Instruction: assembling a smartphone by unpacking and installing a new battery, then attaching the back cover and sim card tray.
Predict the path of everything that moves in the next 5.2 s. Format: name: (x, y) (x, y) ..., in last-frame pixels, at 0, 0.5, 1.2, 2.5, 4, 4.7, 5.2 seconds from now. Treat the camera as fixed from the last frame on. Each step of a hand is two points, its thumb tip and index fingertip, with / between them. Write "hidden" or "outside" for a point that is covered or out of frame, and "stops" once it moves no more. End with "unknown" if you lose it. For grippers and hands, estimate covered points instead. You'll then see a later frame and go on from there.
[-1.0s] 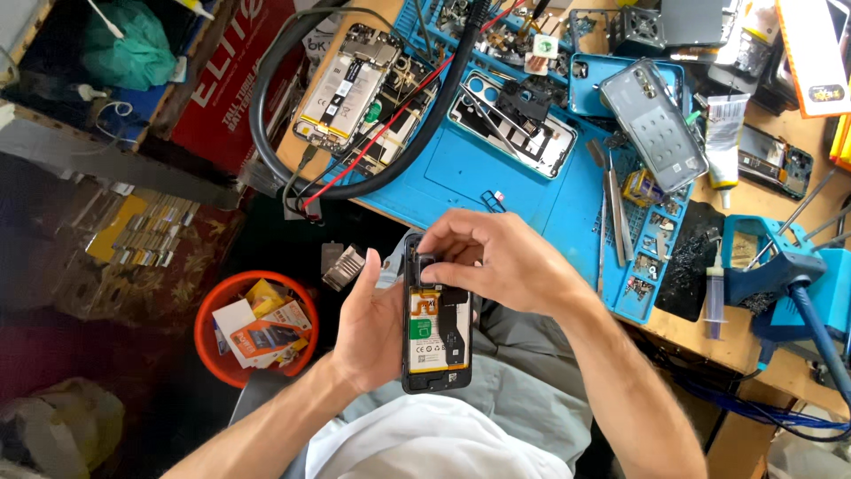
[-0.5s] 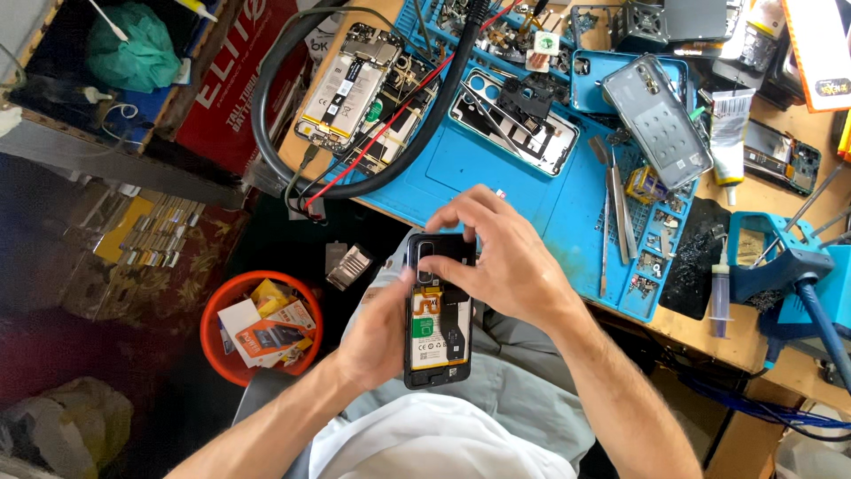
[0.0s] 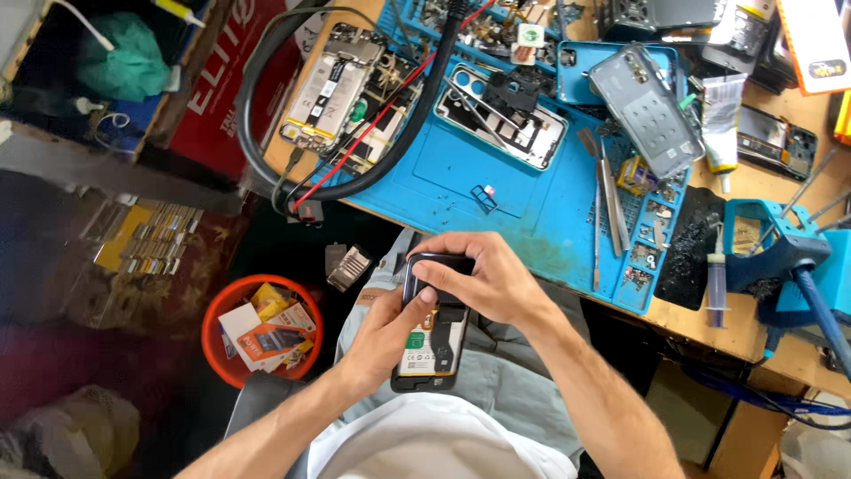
black smartphone with exposed battery: (432, 323) (434, 278) (421, 307) (412, 310) (404, 310) (398, 307) (408, 316)
small SIM card tray: (484, 198) (484, 198) (483, 193) (479, 192) (415, 278) (449, 276) (473, 274)
left hand: (433, 288)/(439, 321) (402, 267)/(408, 257) (395, 259)/(409, 250) (394, 264)/(390, 219) (412, 279)/(409, 283) (405, 286)/(410, 288) (408, 274)/(388, 217)
right hand: (415, 269)/(410, 257) (466, 314)/(482, 268) (495, 199)/(489, 200) (481, 197)/(488, 198) (425, 289)/(421, 301) (421, 297)/(409, 292) (495, 265)/(496, 261)

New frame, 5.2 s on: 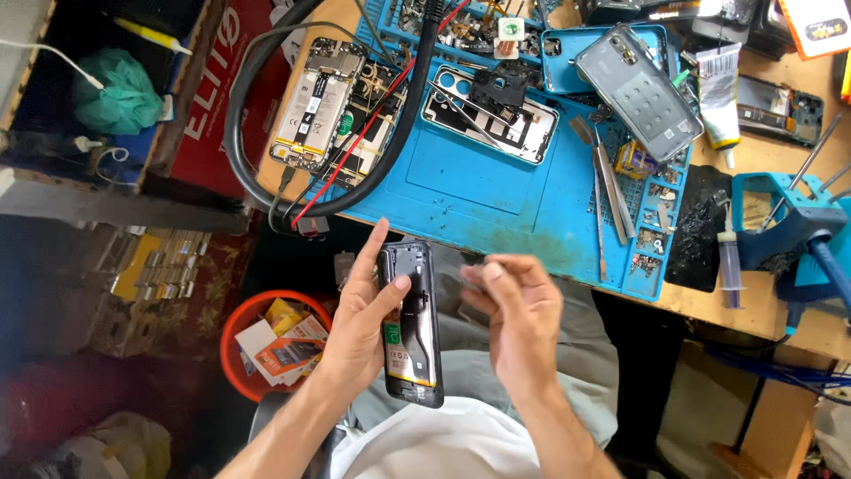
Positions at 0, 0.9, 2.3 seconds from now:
black smartphone with exposed battery: (411, 323) (411, 316) (517, 214)
small SIM card tray: (472, 275) (451, 274) hidden
left hand: (407, 281)/(383, 225) (416, 289)/(382, 229) (465, 334)/(480, 335)
right hand: (493, 264)/(495, 260) (462, 276)/(457, 269) (526, 252)/(510, 183)

